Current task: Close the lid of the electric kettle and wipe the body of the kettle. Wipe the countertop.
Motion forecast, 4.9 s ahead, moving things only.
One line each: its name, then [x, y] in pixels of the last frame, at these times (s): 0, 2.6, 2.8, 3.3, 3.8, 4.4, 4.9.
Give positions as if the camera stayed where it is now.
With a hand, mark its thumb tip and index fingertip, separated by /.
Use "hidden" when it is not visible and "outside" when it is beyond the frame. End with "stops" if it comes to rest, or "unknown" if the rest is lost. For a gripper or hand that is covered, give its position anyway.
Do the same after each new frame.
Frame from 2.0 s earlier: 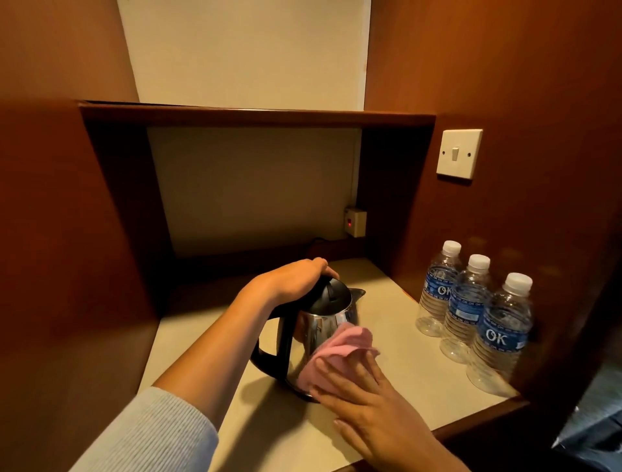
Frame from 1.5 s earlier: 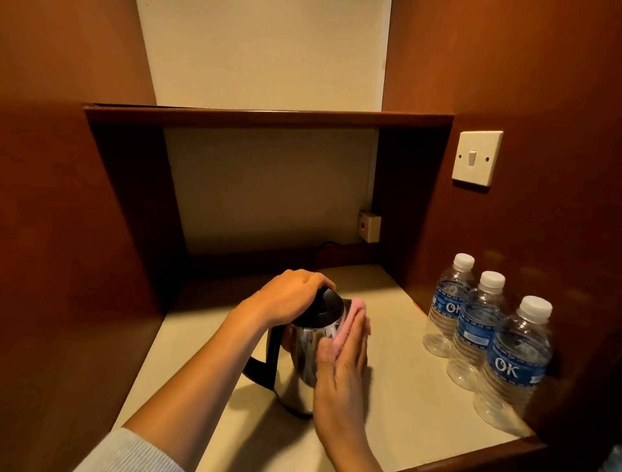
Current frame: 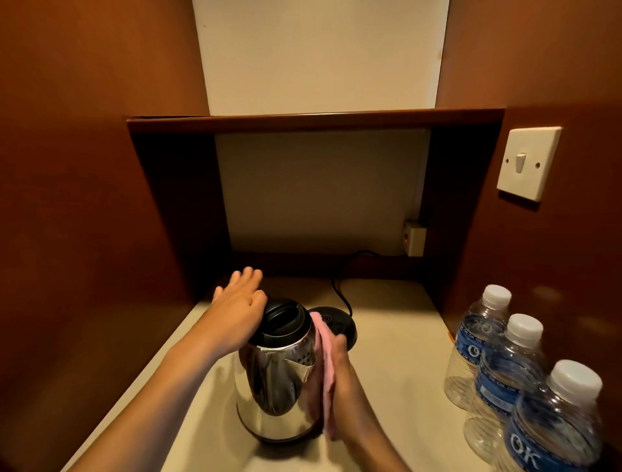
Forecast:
stainless steel electric kettle: [279, 373] [239, 369] [236, 368] [244, 362] [301, 287] [325, 297] [324, 300]
pink cleaning cloth: [327, 368] [289, 424] [285, 442] [300, 431] stops
left hand: [261, 285]/[259, 266] [237, 292]/[265, 294] [202, 286]/[227, 271] [184, 319]/[221, 321] [255, 244]/[275, 248] [292, 258]/[306, 259] [289, 256]/[307, 261]
right hand: [321, 335]/[302, 318] [263, 459]/[287, 397] [265, 399]/[285, 386] [306, 324]/[304, 314] [354, 249]/[363, 246] [374, 263]/[385, 258] [374, 267]/[384, 263]

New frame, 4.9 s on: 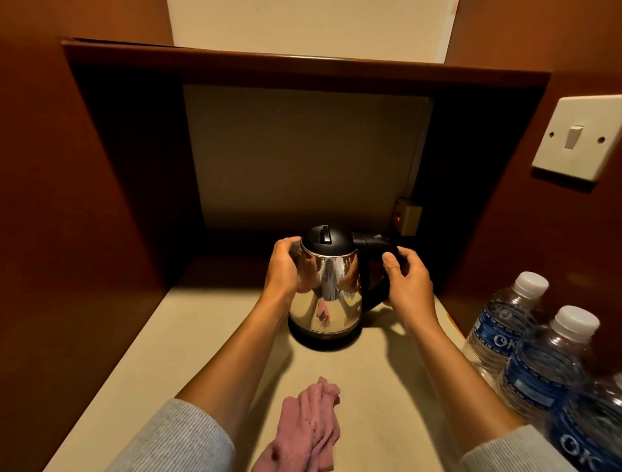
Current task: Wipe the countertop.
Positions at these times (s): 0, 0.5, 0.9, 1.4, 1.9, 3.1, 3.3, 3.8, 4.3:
pink cleaning cloth: [304, 430] [304, 430] [300, 434] [215, 338] [212, 375] [216, 392] [225, 350] [248, 435] [254, 426]
left hand: [292, 238]/[308, 243] [299, 332]/[291, 334] [293, 411]/[287, 409] [169, 363]/[192, 347] [229, 374]/[228, 338] [244, 386]/[239, 344] [246, 345]/[240, 314] [278, 425]/[271, 371] [233, 373]/[238, 343]
right hand: [386, 250]/[393, 245] [352, 333]/[350, 319] [307, 409]/[308, 411] [211, 371]/[201, 358] [250, 389]/[256, 363] [266, 387]/[260, 366] [272, 386]/[263, 365] [334, 382]/[312, 358] [248, 405]/[251, 367]

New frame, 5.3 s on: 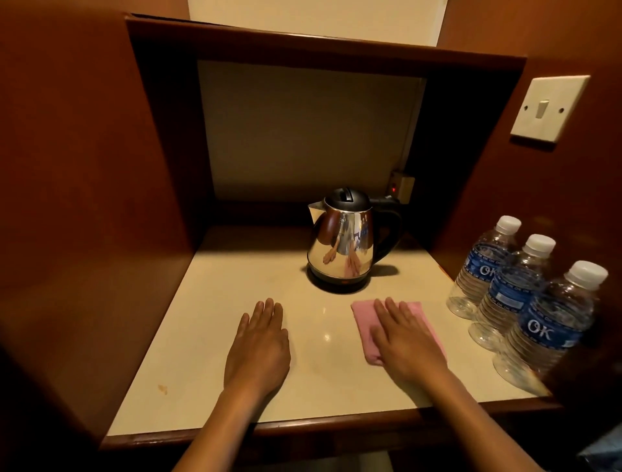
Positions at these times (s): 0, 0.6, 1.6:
pink cleaning cloth: [397, 332] [402, 343] [417, 311]
right hand: [373, 324]/[380, 294] [374, 337]/[379, 304] [319, 328]/[326, 295]

